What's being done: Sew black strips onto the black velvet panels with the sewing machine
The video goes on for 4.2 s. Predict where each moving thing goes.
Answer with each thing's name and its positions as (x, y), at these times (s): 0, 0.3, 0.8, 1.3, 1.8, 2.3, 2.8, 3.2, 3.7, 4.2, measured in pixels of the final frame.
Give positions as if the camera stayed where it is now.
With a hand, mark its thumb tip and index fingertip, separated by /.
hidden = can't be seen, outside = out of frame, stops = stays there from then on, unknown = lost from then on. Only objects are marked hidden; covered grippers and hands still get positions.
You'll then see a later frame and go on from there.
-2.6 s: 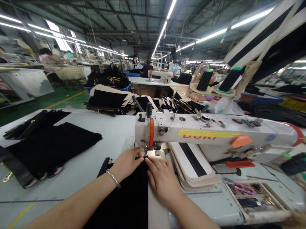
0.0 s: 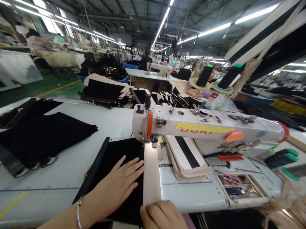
black velvet panel with strip: (117, 173) (118, 162) (119, 155) (121, 138) (123, 127) (123, 126) (123, 125) (123, 126) (123, 126) (145, 82)
beige backing panel: (152, 179) (151, 167) (151, 161) (150, 152) (148, 145) (148, 145) (148, 146) (148, 146) (137, 146) (161, 79)
left hand: (135, 182)/(148, 170) (135, 173)/(146, 165) (129, 192)/(140, 191) (131, 165)/(141, 165) (135, 148)/(142, 150) (136, 146)/(142, 148) (135, 146)/(141, 148) (135, 147)/(141, 149) (122, 117)/(119, 119) (137, 84)/(135, 87)
right hand: (148, 207)/(141, 207) (147, 198)/(140, 191) (146, 193)/(141, 187) (146, 177)/(141, 165) (144, 162)/(142, 150) (145, 161)/(142, 149) (144, 161)/(142, 149) (145, 162)/(142, 151) (145, 162)/(142, 149) (142, 163)/(141, 151)

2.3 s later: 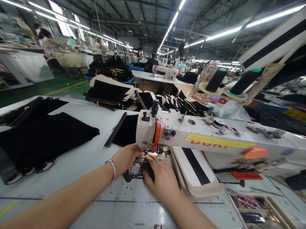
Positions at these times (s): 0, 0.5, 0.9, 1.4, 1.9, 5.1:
black velvet panel with strip: (126, 131) (126, 131) (125, 131) (126, 131) (150, 87) (159, 102)
beige backing panel: (152, 155) (152, 155) (151, 154) (139, 153) (166, 87) (160, 94)
beige panel with black stripe: (195, 166) (195, 166) (195, 166) (195, 166) (195, 166) (142, 198)
left hand: (138, 154)/(145, 157) (138, 153)/(144, 156) (137, 155)/(144, 158) (125, 121)/(122, 123) (143, 87)/(141, 90) (142, 177)/(148, 164)
right hand: (147, 172)/(145, 158) (146, 173)/(145, 158) (147, 174)/(145, 161) (147, 173)/(145, 159) (144, 174)/(144, 160) (163, 215)/(156, 204)

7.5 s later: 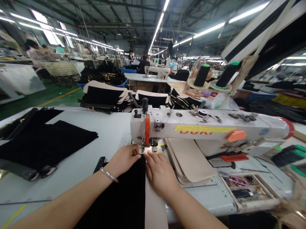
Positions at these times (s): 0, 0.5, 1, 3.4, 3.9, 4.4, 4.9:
black velvet panel with strip: (122, 194) (124, 195) (123, 191) (118, 178) (119, 161) (120, 148) (122, 138)
beige panel with black stripe: (154, 200) (156, 201) (156, 200) (153, 183) (152, 169) (152, 160) (149, 153)
left hand: (140, 156)/(141, 157) (139, 151)/(138, 152) (137, 166)/(144, 159) (136, 189)/(149, 176) (135, 198)/(145, 198) (134, 177)/(143, 178) (137, 160)/(144, 160)
right hand: (148, 165)/(144, 154) (144, 167)/(144, 153) (145, 168)/(144, 154) (149, 213)/(142, 215) (147, 199)/(141, 191) (147, 182)/(141, 173) (147, 169)/(143, 159)

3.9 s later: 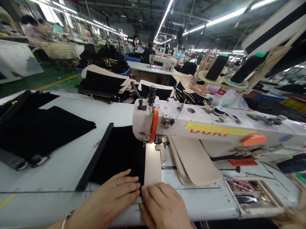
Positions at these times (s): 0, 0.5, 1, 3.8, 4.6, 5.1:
black velvet panel with strip: (117, 156) (119, 142) (121, 130) (138, 89) stops
beige panel with black stripe: (153, 167) (153, 157) (151, 148) (151, 87) stops
beige backing panel: (196, 160) (196, 160) (196, 160) (196, 160) (196, 160) (178, 196)
left hand: (133, 197)/(144, 197) (132, 173)/(143, 175) (137, 155)/(145, 156) (130, 134)/(132, 132) (147, 170)/(153, 166) (173, 224)/(171, 183)
right hand: (146, 199)/(140, 190) (146, 180)/(141, 170) (147, 166)/(144, 155) (170, 177)/(170, 158) (199, 172)/(196, 163) unknown

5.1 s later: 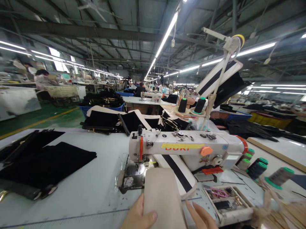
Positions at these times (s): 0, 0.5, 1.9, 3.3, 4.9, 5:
black velvet panel with strip: (50, 165) (50, 165) (46, 166) (45, 165) (100, 205) (116, 207)
beige backing panel: (163, 200) (136, 209) (133, 201) (135, 209) (137, 208) (147, 216)
left hand: (157, 214)/(158, 193) (136, 198)/(143, 184) (82, 165)/(83, 159) (50, 178)/(64, 171) (125, 173)/(128, 174) (131, 173)/(133, 173)

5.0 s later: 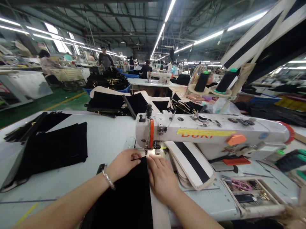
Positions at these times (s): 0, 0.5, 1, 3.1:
beige backing panel: (159, 205) (159, 202) (159, 203) (157, 191)
left hand: (140, 160)/(142, 159) (142, 154)/(142, 155) (144, 152)/(142, 156) outside
right hand: (151, 170)/(146, 158) (145, 172)/(146, 155) (145, 172)/(147, 155) outside

